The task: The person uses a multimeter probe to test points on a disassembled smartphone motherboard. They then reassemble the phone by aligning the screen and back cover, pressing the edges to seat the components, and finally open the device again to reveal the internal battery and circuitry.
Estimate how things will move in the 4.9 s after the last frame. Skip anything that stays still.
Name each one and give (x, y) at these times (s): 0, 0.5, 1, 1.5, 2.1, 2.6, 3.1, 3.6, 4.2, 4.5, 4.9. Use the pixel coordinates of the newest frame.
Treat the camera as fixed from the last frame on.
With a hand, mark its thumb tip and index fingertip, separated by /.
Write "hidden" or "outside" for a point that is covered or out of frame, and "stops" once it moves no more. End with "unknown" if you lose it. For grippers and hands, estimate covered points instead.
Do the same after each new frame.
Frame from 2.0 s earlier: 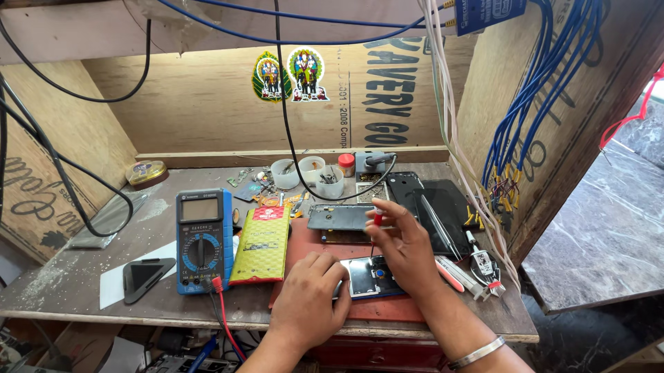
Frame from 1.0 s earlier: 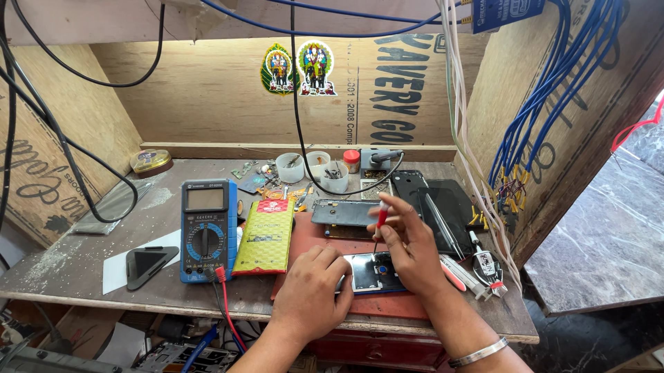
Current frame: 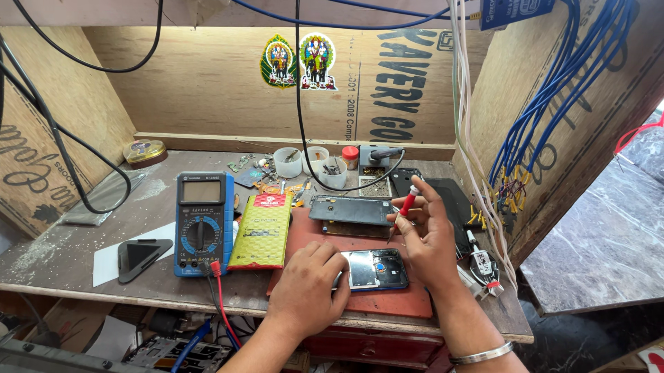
red precision screwdriver: (405, 209) (396, 223) (361, 224) (350, 223) (343, 217) (344, 213) (338, 214) (347, 219) (348, 216) (340, 219) (335, 221)
blue smartphone with exposed internals: (361, 270) (368, 276) (332, 274) (324, 271) (314, 263) (308, 260) (295, 259) (301, 260) (300, 259) (294, 260) (287, 262)
left hand: (344, 275)/(340, 272) (354, 281)/(349, 277) (318, 278)/(314, 276) (311, 275)/(307, 272) (301, 266)/(297, 264) (296, 263)/(293, 261) (284, 262)/(280, 259) (289, 264)/(286, 261) (287, 263)/(284, 260) (282, 264)/(279, 261) (276, 265)/(272, 262)
right hand: (397, 218)/(411, 177) (390, 234)/(396, 201) (354, 231)/(359, 202) (351, 229)/(351, 200) (341, 222)/(345, 191) (335, 224)/(349, 193) (336, 221)/(346, 191) (345, 227)/(354, 197) (345, 223)/(355, 196) (338, 226)/(346, 197) (332, 227)/(340, 198)

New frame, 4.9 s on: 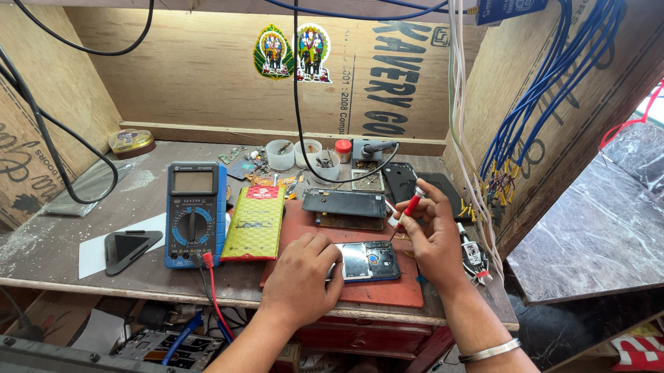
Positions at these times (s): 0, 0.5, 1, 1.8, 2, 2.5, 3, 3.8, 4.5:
red precision screwdriver: (409, 210) (396, 210) (387, 208) (363, 217) (362, 211) (361, 206) (357, 201) (357, 195) (361, 193)
blue smartphone with exposed internals: (354, 262) (342, 262) (332, 260) (326, 261) (324, 257) (318, 248) (315, 242) (310, 239) (309, 238)
left hand: (338, 266)/(334, 262) (327, 268)/(322, 264) (317, 265)/(313, 262) (312, 265)/(309, 261) (310, 261)/(306, 257) (305, 252)/(301, 249) (302, 246)/(298, 243) (296, 243)/(292, 240) (294, 242)/(291, 239)
right hand: (404, 219)/(417, 181) (391, 220)/(403, 182) (382, 218)/(396, 182) (353, 221)/(361, 194) (360, 214)/(359, 189) (355, 209)/(364, 183) (358, 202)/(361, 177) (349, 204)/(362, 173) (356, 204)/(369, 168)

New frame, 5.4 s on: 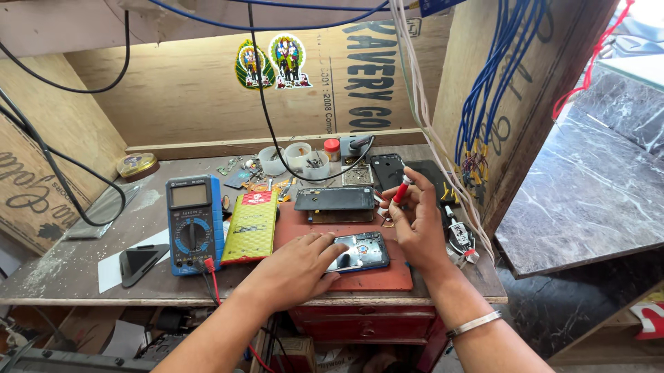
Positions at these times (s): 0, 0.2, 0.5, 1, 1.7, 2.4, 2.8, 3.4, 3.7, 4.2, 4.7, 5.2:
red precision screwdriver: (398, 197) (403, 197) (401, 197) (396, 199) (391, 202) (387, 207) (385, 210) (383, 213) (382, 215) (376, 216) stops
blue smartphone with exposed internals: (348, 254) (349, 257) (344, 246) (337, 237) (332, 250) (328, 256) (327, 259) (329, 266) (321, 289) (320, 298) (324, 284) (325, 279)
left hand: (336, 277)/(341, 248) (333, 272)/(342, 252) (329, 247)/(334, 238) (344, 230)/(327, 218) (346, 243)/(323, 230) (342, 251)/(320, 238) (340, 255)/(318, 243) (337, 268)/(312, 252) (324, 303)/(305, 293) (311, 321)/(303, 311) (328, 313)/(313, 289) (326, 304)/(314, 284)
right hand: (392, 207)/(405, 170) (395, 206)/(410, 169) (396, 206)/(408, 168) (390, 207)/(402, 170) (387, 210)/(399, 173) (382, 216)/(393, 179) (380, 220)/(392, 183) (378, 223)/(390, 185) (376, 223)/(389, 187) (371, 225)/(383, 188) stops

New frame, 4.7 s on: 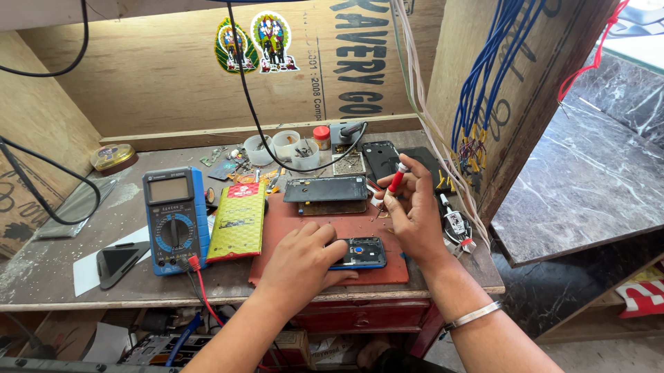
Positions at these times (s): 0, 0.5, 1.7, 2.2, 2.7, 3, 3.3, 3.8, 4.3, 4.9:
red precision screwdriver: (393, 185) (395, 184) (384, 197) (383, 195) (386, 201) (382, 209) (375, 215) (374, 218) (403, 200) (407, 203)
blue smartphone with exposed internals: (343, 254) (344, 249) (330, 262) (331, 265) (331, 271) (329, 273) (329, 276) (322, 279) stops
left hand: (352, 280)/(337, 257) (349, 272)/(337, 253) (332, 288)/(321, 270) (337, 294)/(320, 273) (339, 298)/(317, 276) (343, 304)/(316, 277) (344, 298)/(319, 279) (347, 248)/(343, 244) (343, 245)/(342, 239) (358, 253)/(365, 251)
right hand: (388, 195)/(402, 158) (387, 193)/(407, 156) (382, 200)/(397, 180) (381, 195)/(393, 183) (385, 201)/(397, 186) (378, 211)/(390, 188) (374, 217)/(383, 193) (374, 220)/(382, 194) (398, 205)/(412, 175) (402, 199)/(420, 169)

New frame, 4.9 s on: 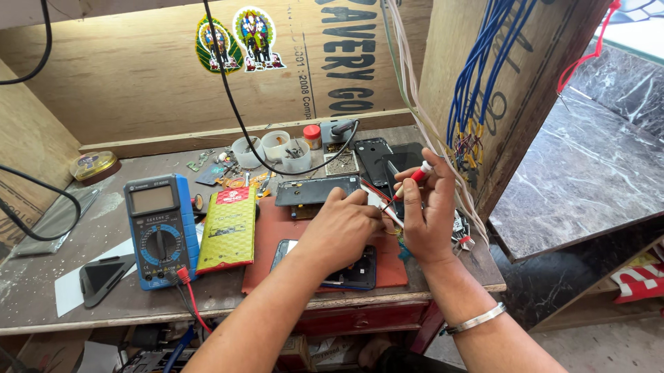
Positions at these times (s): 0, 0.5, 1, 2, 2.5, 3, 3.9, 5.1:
red precision screwdriver: (412, 181) (410, 182) (408, 183) (282, 226) (271, 236) (272, 234) (276, 236) (274, 240)
left hand: (364, 235)/(371, 234) (342, 226)/(355, 221) (344, 233)/(360, 226) (283, 245)/(283, 242) (268, 252)/(262, 250) stops
right hand: (407, 178)/(424, 146) (405, 179)/(420, 150) (403, 183)/(416, 153) (361, 222)/(358, 213) (356, 237)/(363, 233) (340, 239)/(339, 231) (339, 235)/(331, 229) (343, 240)/(340, 233)

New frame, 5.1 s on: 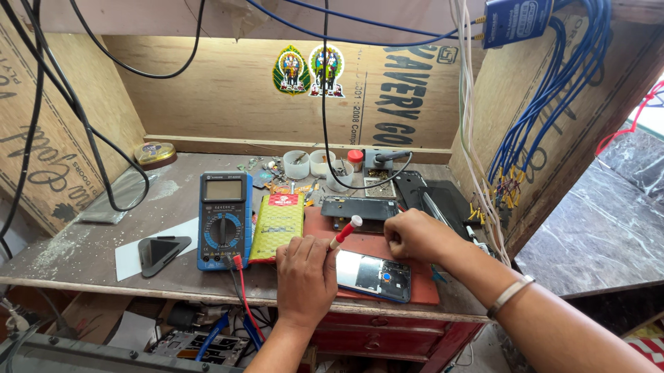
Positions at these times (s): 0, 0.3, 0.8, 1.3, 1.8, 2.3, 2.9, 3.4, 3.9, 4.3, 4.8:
red precision screwdriver: (341, 236) (341, 235) (339, 236) (322, 228) (345, 235) (409, 233) (457, 267) (469, 264) stops
blue smartphone with exposed internals: (362, 274) (362, 274) (362, 274) (362, 274) (362, 274) (362, 274) (367, 280) (366, 266) (367, 257) (369, 250) (374, 264)
left hand: (335, 249)/(330, 244) (335, 249)/(329, 244) (333, 247)/(327, 242) (323, 242)/(318, 242) (335, 249)/(333, 236) (348, 264)/(341, 239) (378, 298)/(375, 256) (376, 296)/(380, 245) (375, 273)/(370, 237) (377, 255)/(367, 235) (382, 273)/(356, 267)
right hand: (392, 249)/(389, 243) (381, 218)/(380, 215) (367, 208)/(360, 202) (368, 200)/(360, 192) (390, 194)/(389, 189) (413, 239)/(398, 237) (468, 244)/(453, 250) (478, 242)/(460, 247) unknown

